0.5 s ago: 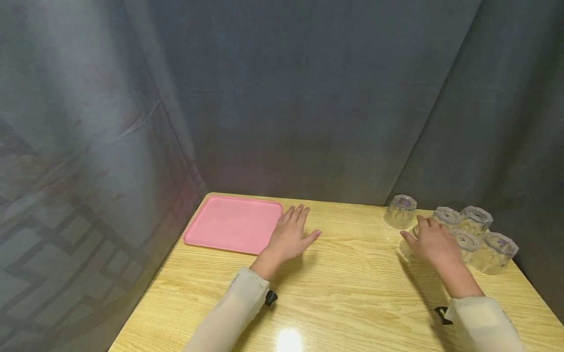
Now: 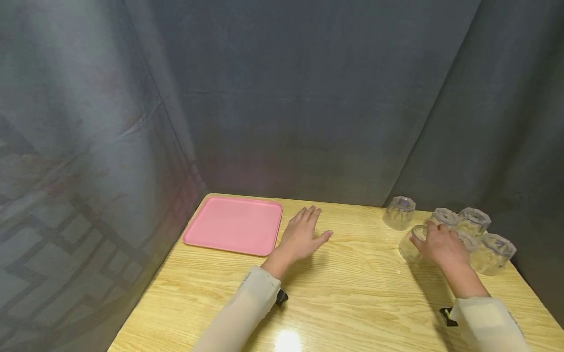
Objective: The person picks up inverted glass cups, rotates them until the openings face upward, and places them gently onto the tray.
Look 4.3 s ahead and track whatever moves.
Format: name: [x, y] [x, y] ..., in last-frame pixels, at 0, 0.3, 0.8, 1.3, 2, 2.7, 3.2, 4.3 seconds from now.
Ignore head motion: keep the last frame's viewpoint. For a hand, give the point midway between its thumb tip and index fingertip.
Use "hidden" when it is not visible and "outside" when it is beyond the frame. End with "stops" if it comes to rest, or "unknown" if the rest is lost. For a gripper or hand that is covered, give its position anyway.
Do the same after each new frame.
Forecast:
clear faceted glass cup: [413, 243] [413, 243] [415, 244] [408, 243] [395, 227] [394, 215] [395, 209] [375, 210]
left hand: [329, 220] [333, 222] [338, 224] [339, 225] [348, 223] [364, 219] [373, 216] [366, 213]
right hand: [428, 232] [430, 235] [430, 239] [423, 233] [408, 223] [416, 215] [409, 213] [391, 213]

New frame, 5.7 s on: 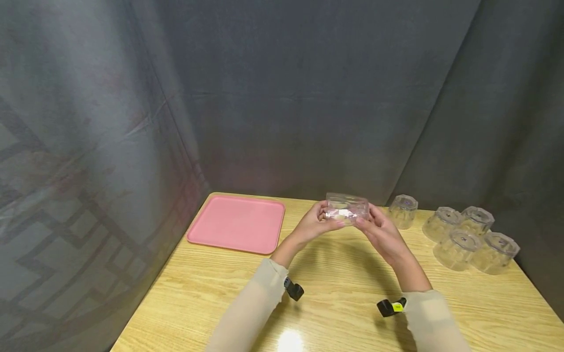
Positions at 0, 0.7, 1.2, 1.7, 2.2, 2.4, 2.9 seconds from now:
clear faceted glass cup: [347, 209] [332, 210] [317, 209] [302, 207] [289, 207] [285, 207] hidden
left hand: [341, 213] [325, 212] [312, 212] [296, 211] [284, 209] [280, 208] unknown
right hand: [363, 210] [349, 213] [352, 214] [361, 216] [374, 216] [379, 216] unknown

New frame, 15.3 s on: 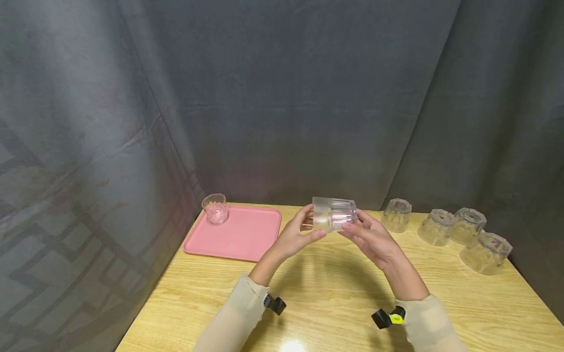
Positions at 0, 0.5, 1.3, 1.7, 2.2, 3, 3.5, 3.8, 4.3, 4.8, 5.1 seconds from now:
clear faceted glass cup: [334, 214] [330, 214] [327, 212] [324, 212] [314, 213] [290, 215] [275, 219] [264, 221] [250, 220] [234, 219] hidden
left hand: [324, 218] [325, 217] [320, 216] [318, 215] [309, 215] [284, 216] [271, 219] [263, 220] [248, 220] [233, 217] unknown
right hand: [347, 217] [342, 219] [339, 219] [342, 219] [351, 217] [372, 220] [383, 221] [390, 223] [397, 223] [403, 220] unknown

